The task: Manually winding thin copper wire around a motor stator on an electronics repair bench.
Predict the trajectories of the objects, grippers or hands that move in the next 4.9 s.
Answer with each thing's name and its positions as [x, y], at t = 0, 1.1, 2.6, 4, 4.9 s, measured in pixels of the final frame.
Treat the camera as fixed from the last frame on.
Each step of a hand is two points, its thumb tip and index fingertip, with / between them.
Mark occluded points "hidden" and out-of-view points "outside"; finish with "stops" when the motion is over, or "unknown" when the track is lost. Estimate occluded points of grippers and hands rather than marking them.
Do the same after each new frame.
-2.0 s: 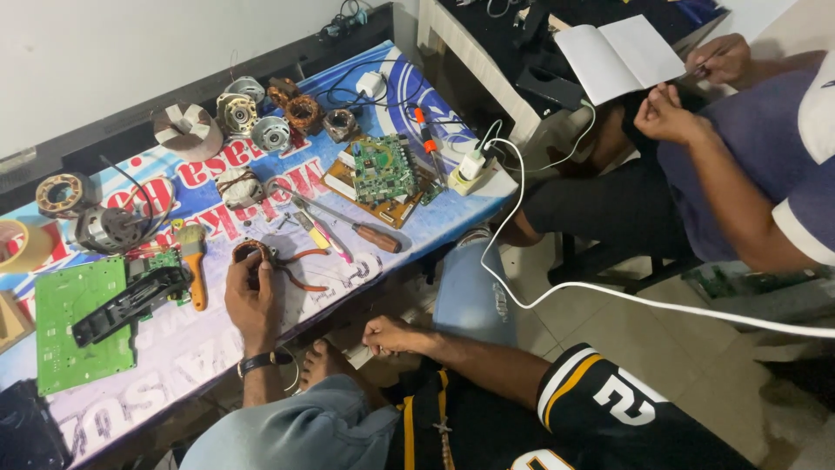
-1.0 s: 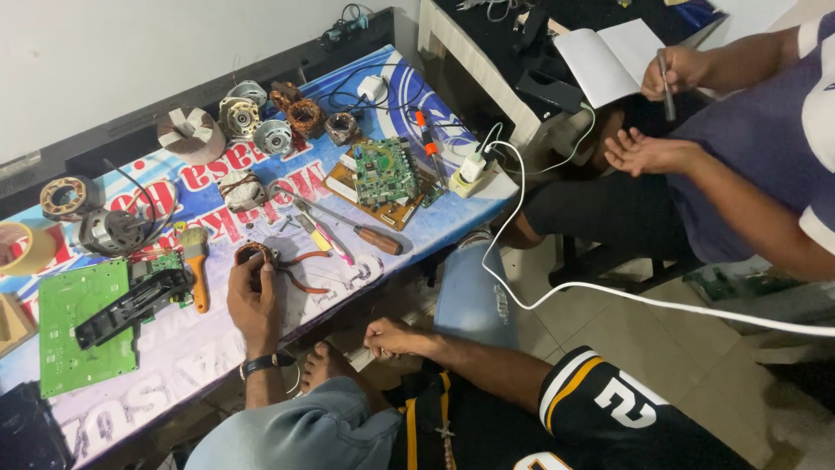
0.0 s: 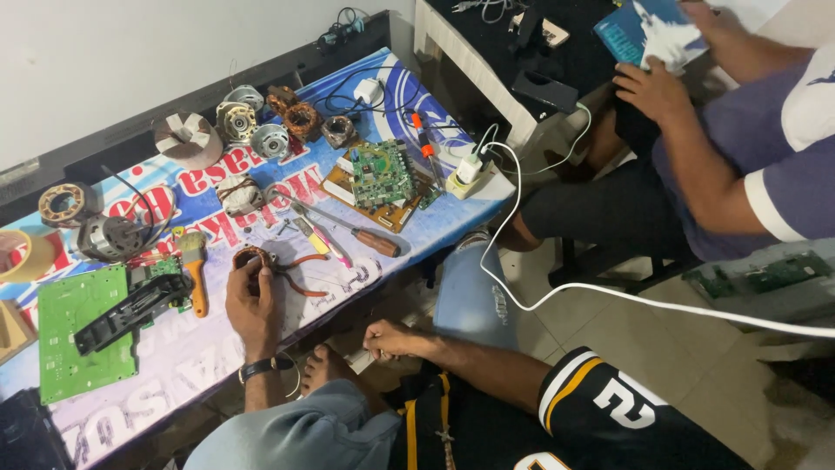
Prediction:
left hand: [265, 269]/[261, 262] [265, 268]/[260, 262] [265, 269]/[260, 261] [257, 281]/[257, 266] [254, 282]/[257, 266]
right hand: [364, 345]/[366, 349] [364, 345]/[366, 348] [365, 345]/[367, 348] [282, 269]/[283, 271] [283, 283]/[282, 286]

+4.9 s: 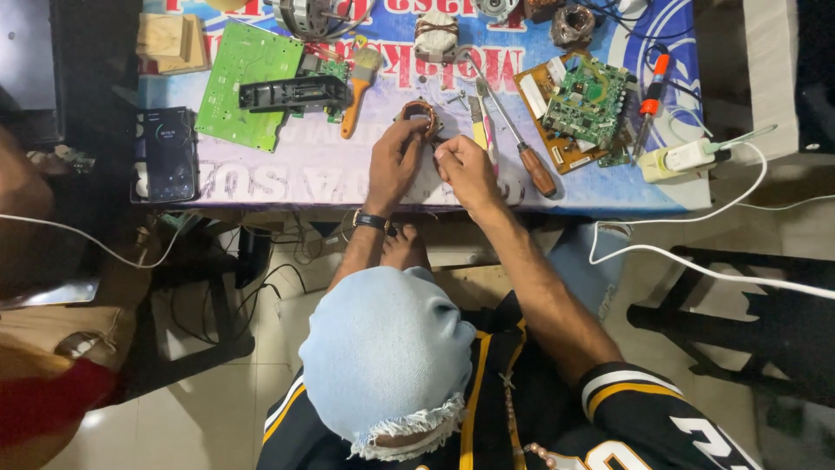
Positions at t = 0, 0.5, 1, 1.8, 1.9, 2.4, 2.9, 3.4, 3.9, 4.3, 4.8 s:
thin copper wire: [434, 145] [436, 155] [437, 136] [435, 136] [435, 136] [433, 128] [435, 117] [434, 111] [436, 117] [441, 134] [437, 139]
left hand: [418, 137]/[430, 123] [424, 136]/[431, 123] [423, 137]/[430, 123] [422, 139]/[429, 123] [423, 139]/[429, 122] [420, 132]/[427, 119] [428, 122]/[429, 111] [424, 125]/[432, 116] [423, 126]/[426, 123] [423, 126]/[423, 117] [415, 117]/[412, 112]
right hand: [439, 154]/[435, 156] [444, 158]/[442, 161] [444, 143]/[444, 144] [441, 141]/[438, 138] [442, 142]/[438, 135] [436, 140]/[439, 125] [441, 135]/[436, 114] [442, 133]/[435, 108] [441, 139]/[438, 110] [446, 139]/[445, 138] [449, 157]/[450, 143]

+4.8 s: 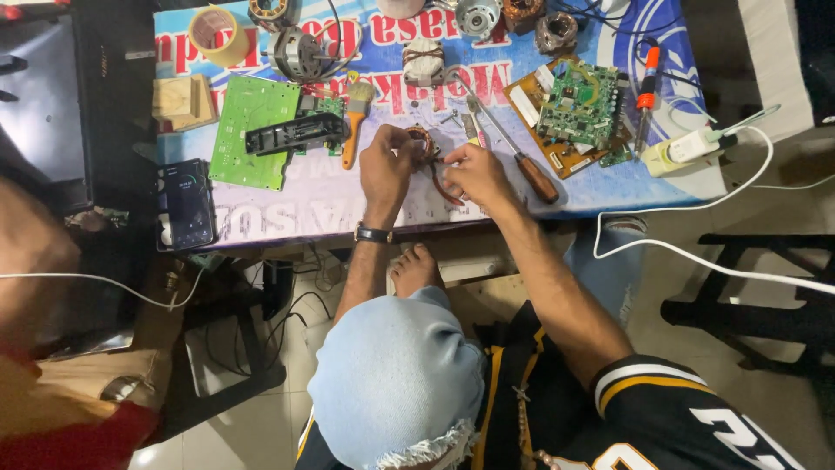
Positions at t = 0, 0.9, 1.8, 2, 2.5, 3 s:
thin copper wire: [434, 159] [418, 130] [458, 157] [443, 137] [500, 185] [581, 235]
left hand: [410, 142]/[407, 137] [254, 93]/[243, 95] unknown
right hand: [448, 175]/[448, 161] [565, 156]/[556, 146] [461, 168]/[462, 154] [460, 163]/[448, 127] [593, 274]/[540, 267] [655, 284]/[663, 273]

